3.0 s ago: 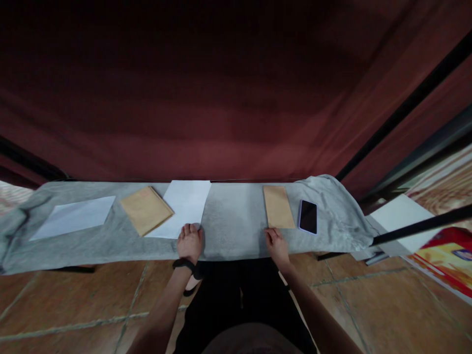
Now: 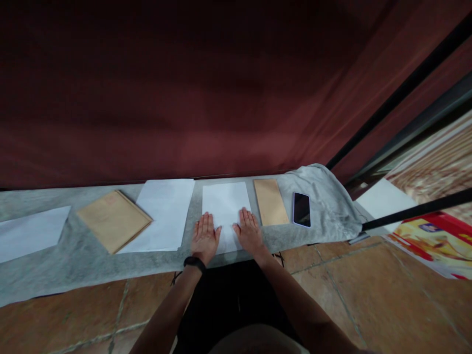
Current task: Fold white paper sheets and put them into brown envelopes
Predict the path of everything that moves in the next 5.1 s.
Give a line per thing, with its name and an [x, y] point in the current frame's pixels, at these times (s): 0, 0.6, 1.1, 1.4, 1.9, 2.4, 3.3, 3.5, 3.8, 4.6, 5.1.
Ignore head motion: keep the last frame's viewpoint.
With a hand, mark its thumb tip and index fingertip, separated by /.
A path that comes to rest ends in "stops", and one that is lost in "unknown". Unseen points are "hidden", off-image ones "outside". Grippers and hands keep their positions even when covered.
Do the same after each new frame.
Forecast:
white paper sheet: [226, 215] [227, 218] [228, 218] [226, 220] [227, 215] [227, 218] [227, 217] [228, 217] [226, 220] [226, 234] [228, 226]
left hand: [218, 230]/[210, 216] [223, 202]/[218, 192] [223, 197]/[221, 188] [217, 197]/[209, 189] [222, 236]/[219, 221] [217, 252]/[213, 235] [213, 257]/[216, 242] [209, 256]/[217, 242] [201, 257]/[214, 245] [200, 266]/[207, 245] [205, 244]/[206, 238]
right hand: [236, 227]/[241, 213] [228, 199]/[229, 190] [226, 194]/[227, 185] [234, 191]/[239, 182] [233, 230]/[236, 215] [245, 245]/[247, 228] [247, 247]/[249, 231] [247, 247]/[249, 231] [255, 250]/[249, 235] [259, 248]/[247, 238] [256, 235]/[250, 234]

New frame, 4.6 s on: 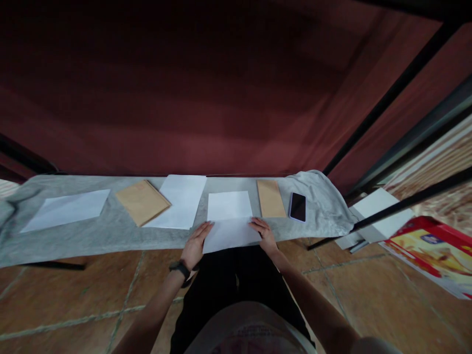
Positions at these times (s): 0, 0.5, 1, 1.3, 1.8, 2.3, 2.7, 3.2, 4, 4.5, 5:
white paper sheet: [230, 219] [232, 211] [241, 176] [239, 187] [233, 211] [241, 173] [235, 211] [230, 212] stops
left hand: [207, 242]/[214, 226] [213, 223]/[214, 220] [216, 206]/[216, 201] [203, 199]/[199, 200] [205, 196]/[199, 195] [203, 186]/[198, 185] [209, 205]/[209, 206] [217, 210]/[215, 204] [245, 200]/[244, 192] [213, 210]/[218, 203] [225, 210]/[227, 200]
right hand: [258, 235]/[247, 225] [255, 219]/[250, 218] [273, 180]/[271, 180] [270, 194]/[271, 193] [261, 211]/[264, 208] [266, 192]/[265, 187] [253, 229]/[246, 229] [257, 232]/[244, 225] [247, 241]/[243, 223] [252, 240]/[243, 222] [240, 209]/[237, 200]

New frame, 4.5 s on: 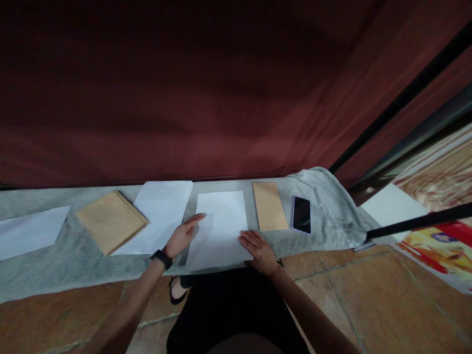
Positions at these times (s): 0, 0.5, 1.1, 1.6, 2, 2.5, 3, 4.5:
white paper sheet: [221, 228] [222, 229] [219, 229] [221, 227] [221, 230] [218, 236] [223, 238] [227, 230]
left hand: [199, 228]/[205, 218] [215, 226]/[216, 212] [210, 214]/[204, 203] [215, 243]/[215, 227] [201, 274]/[204, 252] [195, 275]/[204, 268] [194, 267]/[195, 258] [223, 239]/[222, 225]
right hand: [248, 259]/[237, 240] [232, 225]/[228, 213] [230, 203]/[238, 193] [219, 240]/[223, 224] [251, 251]/[243, 237] [258, 259]/[245, 246] [256, 250]/[252, 250] [227, 238]/[226, 224]

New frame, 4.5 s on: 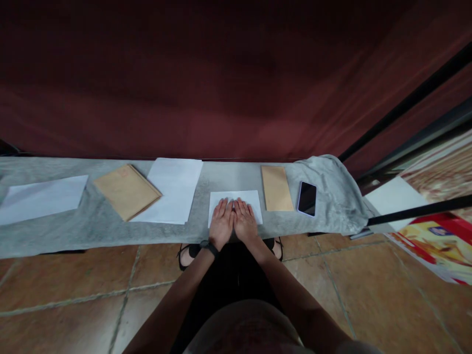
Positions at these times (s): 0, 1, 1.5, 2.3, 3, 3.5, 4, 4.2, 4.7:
left hand: [231, 215]/[231, 203] [233, 206]/[232, 195] [227, 205]/[219, 194] [225, 213]/[217, 201] [228, 220]/[225, 207] unknown
right hand: [235, 214]/[234, 203] [238, 204]/[238, 193] [242, 204]/[248, 193] [249, 223]/[254, 209] [232, 215]/[233, 203] [240, 204]/[248, 192] [246, 216]/[254, 203] stops

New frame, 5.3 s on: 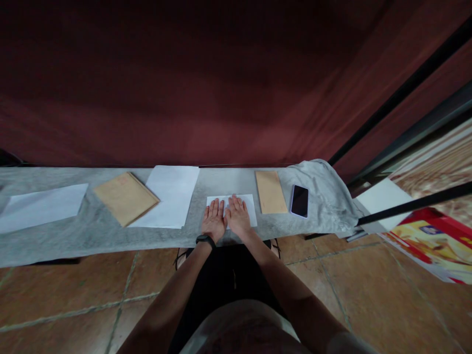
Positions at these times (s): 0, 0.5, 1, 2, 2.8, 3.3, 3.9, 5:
left hand: [225, 215]/[222, 202] [228, 214]/[223, 202] [235, 225]/[235, 211] [217, 237]/[214, 219] [225, 234]/[229, 224] [207, 214]/[206, 212] [212, 212]/[212, 207] [223, 206]/[215, 196]
right hand: [227, 210]/[230, 200] [236, 209]/[245, 197] [238, 210]/[246, 198] [250, 230]/[254, 216] [251, 225]/[240, 220] [254, 198]/[252, 197] [234, 205]/[236, 193] [234, 204]/[244, 194]

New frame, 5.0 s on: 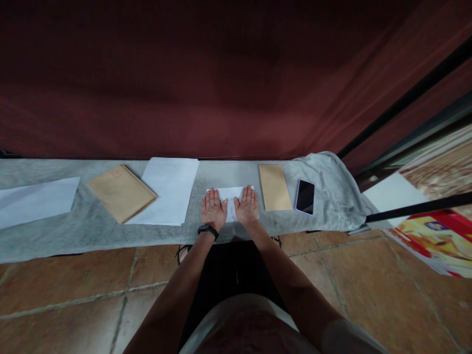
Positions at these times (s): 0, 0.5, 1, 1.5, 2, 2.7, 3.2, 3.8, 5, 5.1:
white paper sheet: [230, 205] [227, 204] [231, 204] [231, 204] [231, 204] [237, 157] [225, 205] [231, 208] stops
left hand: [225, 202]/[216, 191] [216, 206]/[207, 194] [224, 217]/[219, 203] [222, 216]/[217, 202] [228, 195]/[232, 186] [218, 177]/[216, 175] [211, 212]/[215, 212] [216, 208]/[224, 208] [208, 235]/[220, 222] [209, 232]/[223, 219]
right hand: [236, 199]/[246, 189] [237, 200]/[248, 189] [241, 205]/[251, 193] [237, 218]/[242, 204] [250, 220]/[249, 206] [263, 214]/[269, 201] [261, 223]/[258, 206] [253, 229]/[241, 221] [246, 230]/[236, 224] [246, 231]/[235, 226]

